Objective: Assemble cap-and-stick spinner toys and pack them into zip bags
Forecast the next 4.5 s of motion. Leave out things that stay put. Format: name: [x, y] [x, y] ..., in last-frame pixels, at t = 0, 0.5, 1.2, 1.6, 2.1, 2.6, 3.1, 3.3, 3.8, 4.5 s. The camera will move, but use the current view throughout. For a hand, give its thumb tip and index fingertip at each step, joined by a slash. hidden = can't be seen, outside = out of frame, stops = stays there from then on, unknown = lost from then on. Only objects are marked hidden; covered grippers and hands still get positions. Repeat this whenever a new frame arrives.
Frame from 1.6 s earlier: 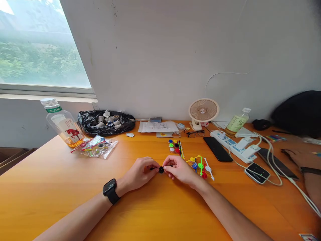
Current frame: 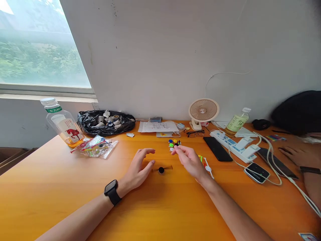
left hand: [153, 160]/[156, 153] [149, 152]/[150, 152] [149, 152]/[151, 154] [149, 152]/[151, 154] [150, 153]/[152, 155] stops
right hand: [175, 146]/[172, 155] [179, 145]/[181, 153] [186, 142]/[188, 149] [183, 149]/[179, 150] [183, 150]/[179, 151] [182, 150]/[179, 149] [182, 151]/[177, 150] [181, 152]/[176, 152] [180, 153]/[177, 153] [167, 165]/[161, 166]

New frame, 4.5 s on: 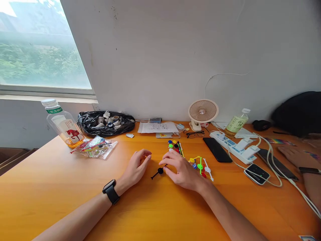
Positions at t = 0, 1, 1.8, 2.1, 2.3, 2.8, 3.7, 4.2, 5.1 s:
black round cap: [160, 171] [187, 166] [190, 171] stops
black plastic stick: [159, 172] [183, 165] [190, 171] stops
clear zip bag: hidden hidden hidden [170, 130] [165, 127] [155, 145] [155, 159] [156, 161] [161, 167]
left hand: [150, 155]/[152, 156] [151, 156]/[151, 156] [179, 134]/[176, 128] [171, 123]/[172, 123] [167, 113]/[167, 116] [146, 143]/[148, 143] [141, 144]/[140, 150] [144, 145]/[144, 150] [154, 183]/[159, 151]
right hand: [166, 166]/[160, 167] [186, 168]/[187, 169] [188, 240]/outside [193, 229]/[186, 233] [195, 185]/[189, 179] [162, 153]/[164, 140] [167, 154]/[168, 147] [163, 162]/[166, 144] [173, 159]/[169, 146]

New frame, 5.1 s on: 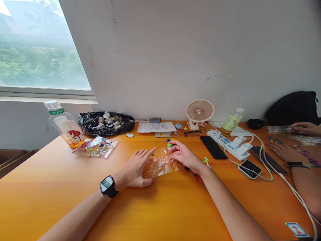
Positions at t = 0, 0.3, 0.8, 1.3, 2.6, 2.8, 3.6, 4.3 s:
black round cap: [187, 168] [187, 168] [187, 168] [187, 168] [187, 168] [186, 167] [186, 162] [161, 155]
black plastic stick: [187, 168] [187, 168] [187, 168] [187, 168] [187, 168] [187, 167] [186, 163] [161, 156]
yellow spinner toy: [191, 155] [191, 155] [193, 144] [173, 158] [159, 160] hidden hidden hidden
left hand: [154, 179]/[159, 149] [152, 178]/[157, 149] [152, 177]/[157, 149] [156, 182]/[161, 152] [154, 182]/[162, 154] [154, 180]/[161, 153] [155, 175]/[158, 150] [154, 173]/[156, 150]
right hand: [171, 157]/[168, 144] [186, 151]/[188, 151] [189, 145]/[187, 138] [172, 160]/[172, 160] [160, 159]/[159, 154] [163, 155]/[159, 150] [181, 159]/[184, 160] [168, 153]/[166, 154]

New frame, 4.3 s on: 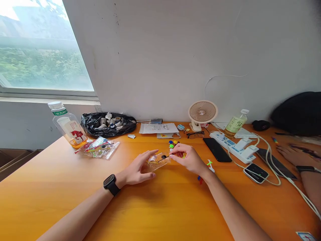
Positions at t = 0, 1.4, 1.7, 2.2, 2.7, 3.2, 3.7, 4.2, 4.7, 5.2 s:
black round cap: [164, 157] [156, 159] [152, 163] [152, 166] [150, 164] hidden hidden hidden hidden hidden
black plastic stick: [164, 158] [159, 158] [157, 162] [156, 164] [154, 163] [155, 162] [155, 163] hidden hidden hidden
clear zip bag: [157, 162] [156, 159] [153, 162] [158, 156] [157, 167] [157, 168] [157, 168] [155, 170] [156, 168] [157, 168]
green spinner toy: [209, 164] [209, 164] [209, 164] [209, 164] [209, 164] [204, 167] [204, 148] [152, 169] [152, 165] [154, 169]
left hand: [156, 175]/[158, 151] [150, 170]/[159, 152] [152, 175]/[159, 153] [147, 164]/[160, 152] [153, 181]/[159, 152] [159, 181]/[161, 152] stops
right hand: [170, 155]/[168, 156] [168, 159]/[168, 161] [166, 159]/[162, 161] [182, 143]/[178, 142] [208, 160]/[204, 160] [211, 168]/[210, 169] [213, 150]/[211, 150] [162, 167]/[158, 167] [164, 160]/[163, 157] [205, 163]/[200, 160]

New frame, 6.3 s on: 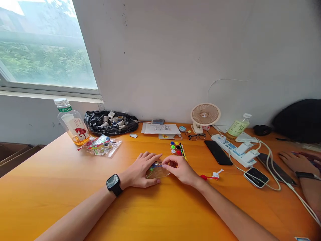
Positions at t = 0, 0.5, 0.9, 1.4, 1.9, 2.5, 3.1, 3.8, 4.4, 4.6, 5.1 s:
clear zip bag: [158, 171] [159, 170] [159, 170] [159, 170] [157, 170] [158, 169] [157, 169] [163, 151] [157, 162] [156, 166] [159, 163]
green spinner toy: [151, 170] [149, 170] [150, 170] [150, 171] [149, 172] [149, 173] [149, 173] [153, 174] [157, 175] [159, 175] [161, 176]
blue spinner toy: [156, 165] [153, 166] [154, 167] [154, 166] hidden hidden hidden hidden hidden [160, 171] [164, 173]
red spinner toy: [204, 177] [204, 177] [204, 181] [169, 164] [164, 165] [157, 166] [158, 159] [160, 148] [158, 160] [156, 164] [159, 168]
white spinner toy: [216, 175] [216, 175] [216, 175] [216, 175] [216, 175] [216, 185] [161, 165] [158, 164] [156, 162] [154, 170] [157, 171]
left hand: [160, 182]/[164, 156] [160, 180]/[164, 155] [161, 182]/[164, 155] [161, 181]/[164, 153] [160, 180]/[164, 153] [161, 180]/[164, 153] [159, 179]/[164, 153] [158, 161]/[147, 138] [162, 162]/[161, 158] [161, 158]/[161, 164] [164, 171]/[165, 155]
right hand: [162, 165]/[163, 167] [187, 162]/[185, 163] [210, 177]/[214, 182] [179, 167]/[181, 175] unknown

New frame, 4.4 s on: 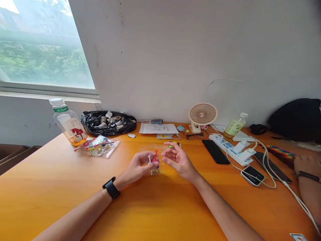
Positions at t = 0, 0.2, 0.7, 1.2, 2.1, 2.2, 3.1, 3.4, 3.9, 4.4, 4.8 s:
clear zip bag: [154, 161] [153, 166] [156, 163] [160, 170] [158, 170] [158, 170] [160, 171] [160, 170] [158, 168] [157, 180] [157, 172]
green spinner toy: [155, 174] [156, 175] [159, 176] [161, 178] [160, 182] [160, 183] [164, 182] [163, 180] [161, 179] [159, 191] [159, 183]
blue spinner toy: hidden [157, 171] [161, 173] [165, 175] [163, 177] [164, 178] [167, 177] [166, 176] [164, 175] [163, 186] [163, 179]
red spinner toy: [155, 159] [153, 164] [156, 168] [160, 172] [158, 172] [158, 173] [162, 173] [161, 172] [159, 171] [158, 180] [158, 174]
white spinner toy: [150, 161] [149, 170] [151, 170] [154, 171] [152, 172] [153, 173] [156, 173] [155, 171] [153, 170] [152, 178] [152, 172]
left hand: [159, 162]/[158, 158] [158, 158]/[158, 164] [161, 170]/[162, 155] [161, 167]/[162, 165] [151, 152]/[150, 153] [152, 153]/[151, 153] [151, 154]/[151, 154] [149, 153]/[151, 154] [151, 152]/[150, 146] [158, 159]/[158, 161] [152, 155]/[153, 155]
right hand: [164, 158]/[165, 144] [166, 155]/[165, 146] [167, 157]/[166, 149] [168, 155]/[167, 147] [165, 156]/[165, 158] [165, 156]/[165, 157] [170, 154]/[168, 152] [172, 153]/[169, 153] [167, 154]/[166, 147] [160, 162]/[160, 159] [166, 157]/[163, 154]

